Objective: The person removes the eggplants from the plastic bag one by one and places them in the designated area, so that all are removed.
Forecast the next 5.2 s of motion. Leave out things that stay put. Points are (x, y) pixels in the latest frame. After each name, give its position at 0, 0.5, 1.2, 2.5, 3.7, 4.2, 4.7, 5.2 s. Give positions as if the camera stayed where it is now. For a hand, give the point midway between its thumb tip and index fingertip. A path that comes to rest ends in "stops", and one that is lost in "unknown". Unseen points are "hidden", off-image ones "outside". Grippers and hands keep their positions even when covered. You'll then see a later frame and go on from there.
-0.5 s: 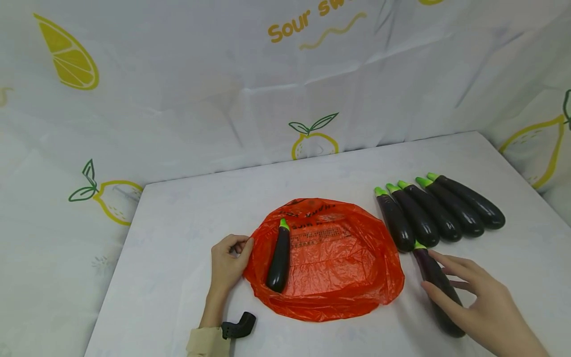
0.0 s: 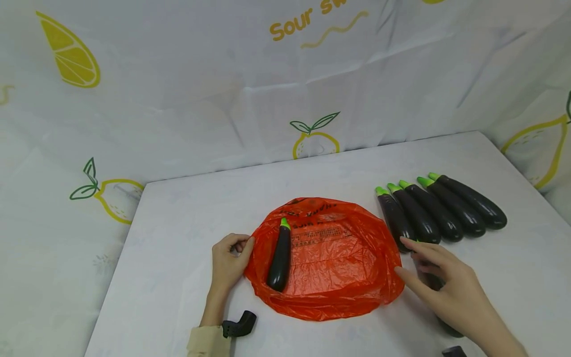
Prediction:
dark purple eggplant with green stem: (281, 258) (281, 258) (281, 258) (280, 257) (285, 257) (288, 256) (295, 255) (303, 251)
right hand: (406, 260) (371, 247) (310, 255) (280, 263) (285, 258) (290, 257) (298, 255) (306, 251)

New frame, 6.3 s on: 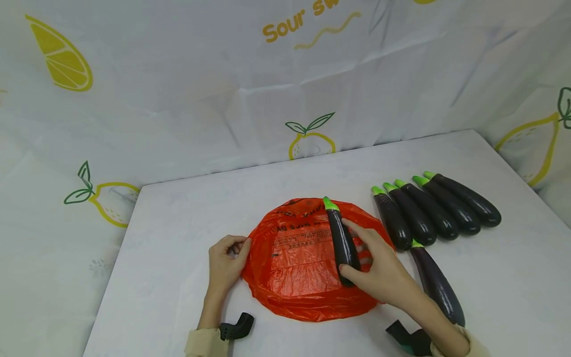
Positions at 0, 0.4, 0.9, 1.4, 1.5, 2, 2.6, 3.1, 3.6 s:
dark purple eggplant with green stem: (344, 245) (370, 244) (406, 247) (440, 259) (452, 264) (475, 285) (473, 293) (468, 287) (466, 285)
right hand: (348, 245) (375, 245) (412, 251) (448, 258) (459, 264) (485, 286) (483, 300) (479, 292) (477, 290)

